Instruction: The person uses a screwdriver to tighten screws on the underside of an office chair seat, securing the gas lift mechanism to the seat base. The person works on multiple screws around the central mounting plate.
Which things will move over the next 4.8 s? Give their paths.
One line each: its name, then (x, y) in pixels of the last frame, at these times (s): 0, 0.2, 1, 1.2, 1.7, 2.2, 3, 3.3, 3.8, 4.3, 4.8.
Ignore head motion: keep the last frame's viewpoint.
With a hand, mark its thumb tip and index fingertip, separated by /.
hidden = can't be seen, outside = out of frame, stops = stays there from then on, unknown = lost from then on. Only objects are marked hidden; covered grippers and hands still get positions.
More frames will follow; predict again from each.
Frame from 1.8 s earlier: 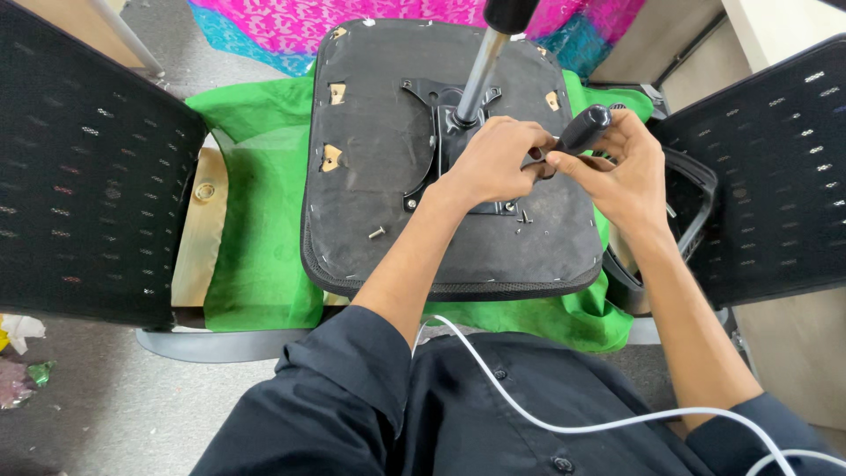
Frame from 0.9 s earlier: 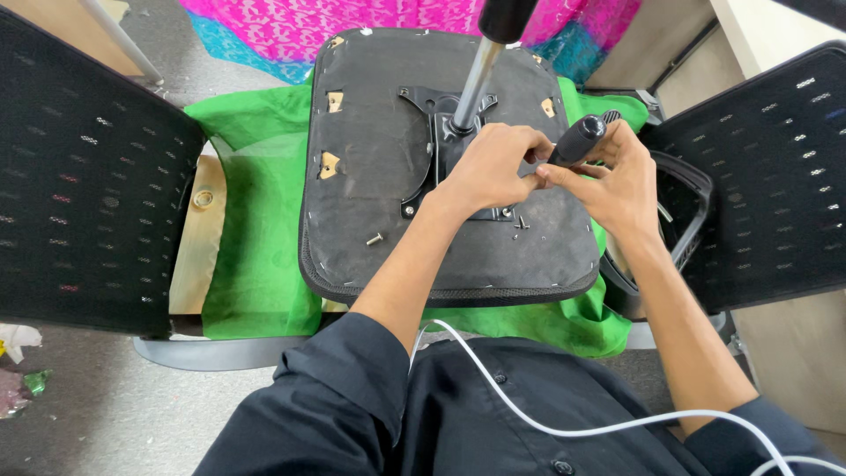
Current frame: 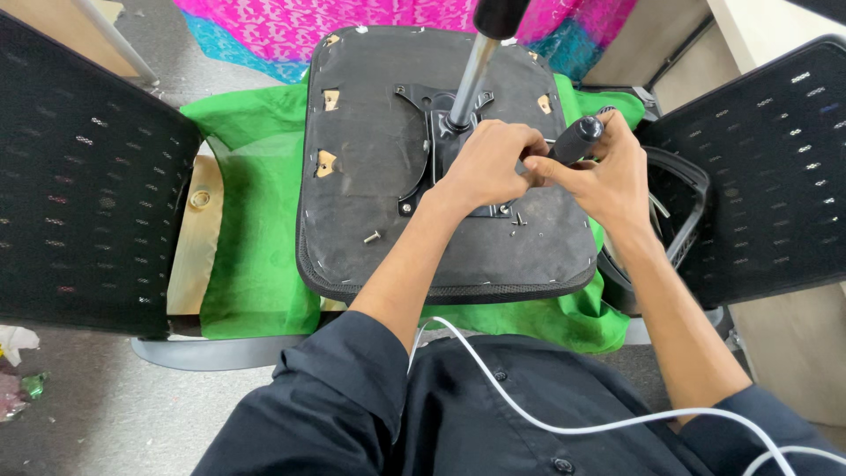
black-handled screwdriver: (562, 152) (558, 143) (555, 141) (554, 139) (555, 147) (554, 145) (551, 160) (550, 153) (554, 156) (557, 153) (543, 159)
left hand: (536, 173)/(538, 156) (538, 171)/(537, 155) (537, 169)/(535, 155) (538, 168)/(537, 153) (543, 176)/(534, 154) (537, 179)/(539, 162) (507, 169)/(507, 131) (503, 166)/(496, 126) (501, 174)/(486, 127) stops
right hand: (531, 162)/(577, 139) (539, 157)/(570, 119) (537, 158)/(572, 124) (549, 162)/(568, 116) (535, 158)/(582, 133) (559, 167)/(561, 122) (544, 142)/(589, 157) (540, 159)/(531, 123) (558, 162)/(564, 144) (547, 159)/(550, 121) (550, 175)/(544, 147)

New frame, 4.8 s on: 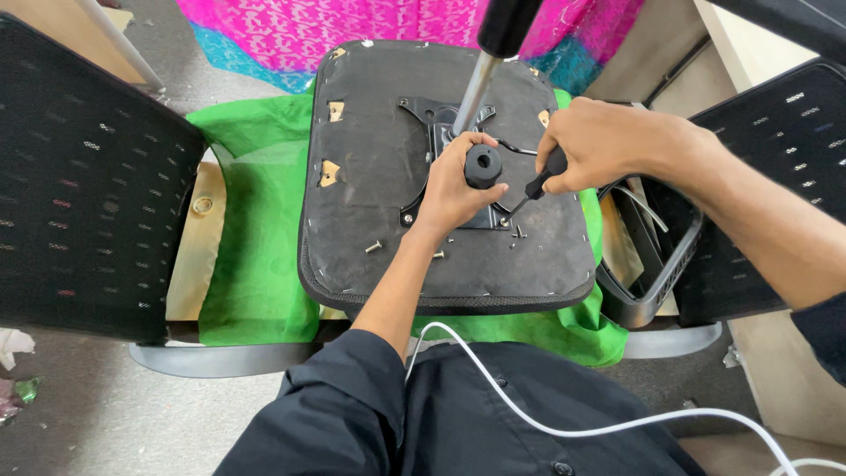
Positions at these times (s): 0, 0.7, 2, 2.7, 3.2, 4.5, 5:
right hand: (553, 192)/(547, 164) (553, 171)/(559, 160) (560, 190)/(559, 180) (580, 207)/(542, 180) (555, 185)/(541, 171) (558, 183)/(562, 169) (561, 178)/(556, 157)

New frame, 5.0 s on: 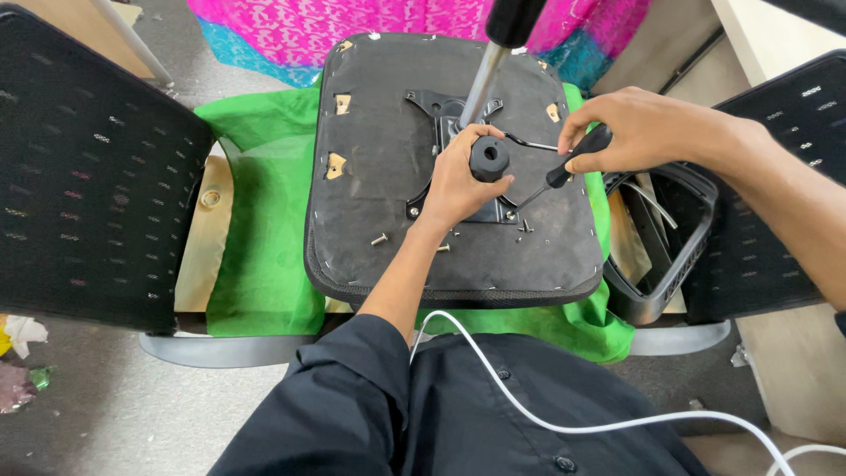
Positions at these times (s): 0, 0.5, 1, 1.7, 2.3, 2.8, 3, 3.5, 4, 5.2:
right hand: (569, 171)/(565, 150) (562, 154)/(565, 148) (570, 184)/(565, 140) (563, 160)/(577, 157) (573, 167)/(567, 133) (568, 168)/(571, 152) (564, 162)/(583, 152) (575, 175)/(564, 132) (573, 171)/(574, 152) (577, 175)/(579, 155)

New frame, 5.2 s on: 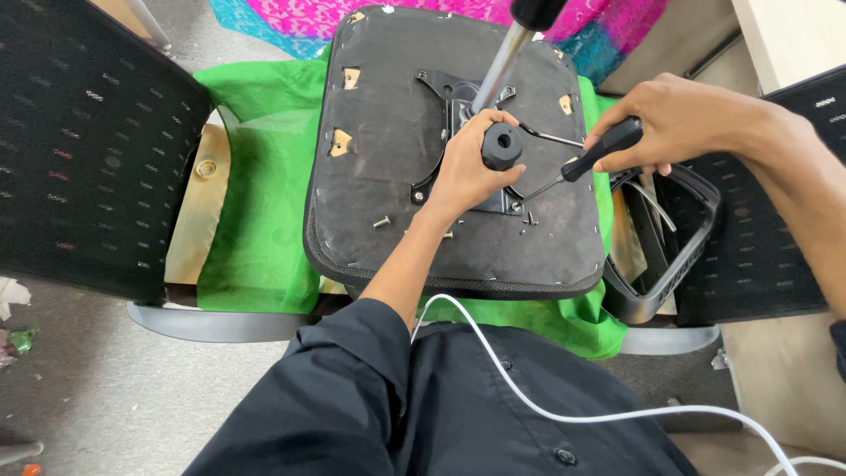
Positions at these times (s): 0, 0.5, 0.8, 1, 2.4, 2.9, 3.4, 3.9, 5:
right hand: (595, 170)/(597, 150) (596, 161)/(606, 160) (594, 172)/(591, 130) (599, 173)/(593, 149) (586, 168)/(588, 154) (590, 158)/(598, 154) (603, 174)/(582, 155) (592, 167)/(602, 166) (588, 160)/(597, 160)

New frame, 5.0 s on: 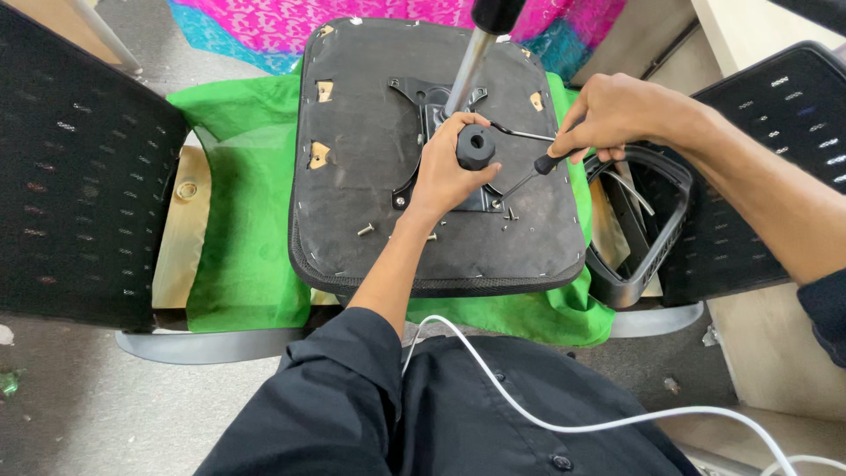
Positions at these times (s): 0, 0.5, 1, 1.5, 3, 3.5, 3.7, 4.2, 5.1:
black-handled screwdriver: (555, 156) (557, 164) (554, 165) (559, 166) (406, 252) (399, 242) (398, 234) (392, 214) (384, 198)
silver bolt: (431, 237) (431, 237) (431, 237) (431, 237) (431, 237) (428, 251) (438, 249) (528, 138) (497, 89)
left hand: (498, 169)/(484, 125) (499, 168)/(483, 126) (497, 170)/(480, 127) (496, 170)/(480, 127) (373, 184)/(387, 182) (370, 169)/(388, 168) (366, 156)/(385, 156) (378, 124)/(392, 137) (425, 96)/(403, 130)
right hand: (557, 152)/(566, 152) (571, 175)/(546, 161) (564, 178)/(549, 163) (571, 173)/(566, 163) (462, 233)/(450, 228) (436, 266)/(434, 250) (440, 261)/(441, 252) (538, 142)/(535, 137) (502, 85)/(497, 82)

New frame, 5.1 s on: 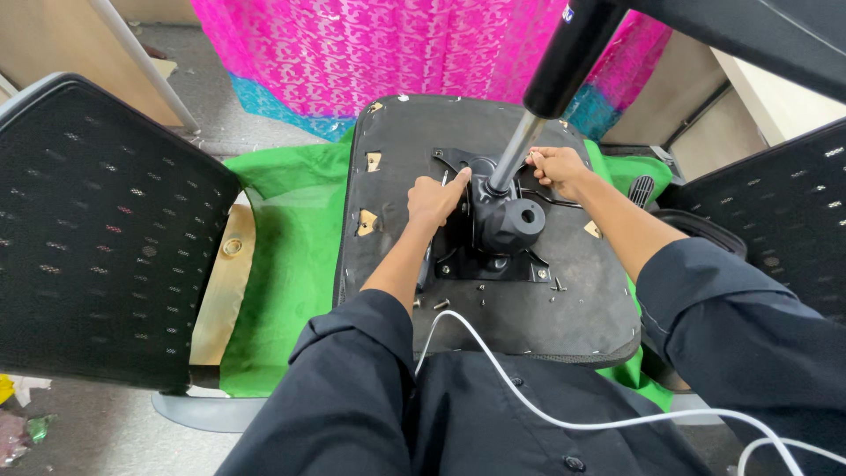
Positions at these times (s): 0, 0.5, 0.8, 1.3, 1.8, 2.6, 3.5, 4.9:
black-handled screwdriver: (426, 264) (440, 200) (438, 203) (437, 204) hidden hidden (375, 240) (375, 240)
silver bolt: (527, 159) (527, 165) (527, 163) (527, 159) (525, 161) (571, 152) (524, 157) (524, 147)
left hand: (467, 173)/(444, 202) (465, 168)/(439, 181) (465, 167)/(441, 179) (461, 170)/(442, 182) (463, 173)/(436, 181) (463, 169)/(411, 170) (465, 169)/(387, 151) (464, 171)/(397, 160)
right hand: (534, 157)/(528, 154) (536, 159)/(533, 155) (538, 157)/(534, 155) (535, 154)/(530, 150) (534, 155)/(529, 149) (575, 154)/(577, 147) (532, 152)/(527, 151) (523, 152)/(523, 152)

